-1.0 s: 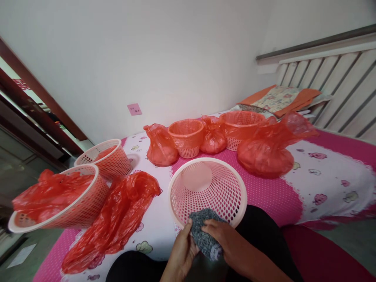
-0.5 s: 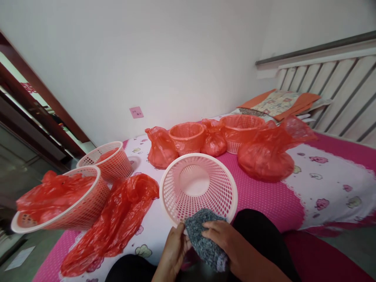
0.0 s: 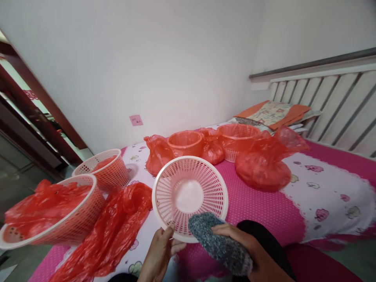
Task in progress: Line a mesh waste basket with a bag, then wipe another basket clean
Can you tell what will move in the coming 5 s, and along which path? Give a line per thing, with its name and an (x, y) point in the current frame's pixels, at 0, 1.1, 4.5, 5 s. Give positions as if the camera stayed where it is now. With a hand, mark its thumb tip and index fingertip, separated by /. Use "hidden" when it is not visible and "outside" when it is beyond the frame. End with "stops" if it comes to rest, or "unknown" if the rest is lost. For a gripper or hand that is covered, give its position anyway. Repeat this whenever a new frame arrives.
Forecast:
empty pink mesh waste basket: (190, 198) (194, 213) (200, 220) (198, 219)
gray cleaning cloth: (219, 242) (208, 203) (188, 196) (180, 213)
left hand: (177, 223)/(180, 227) (185, 237)/(176, 225) (188, 250)/(184, 244) unknown
right hand: (229, 254)/(212, 236) (212, 200)/(209, 196) (190, 190)/(190, 188) (173, 205)/(175, 205)

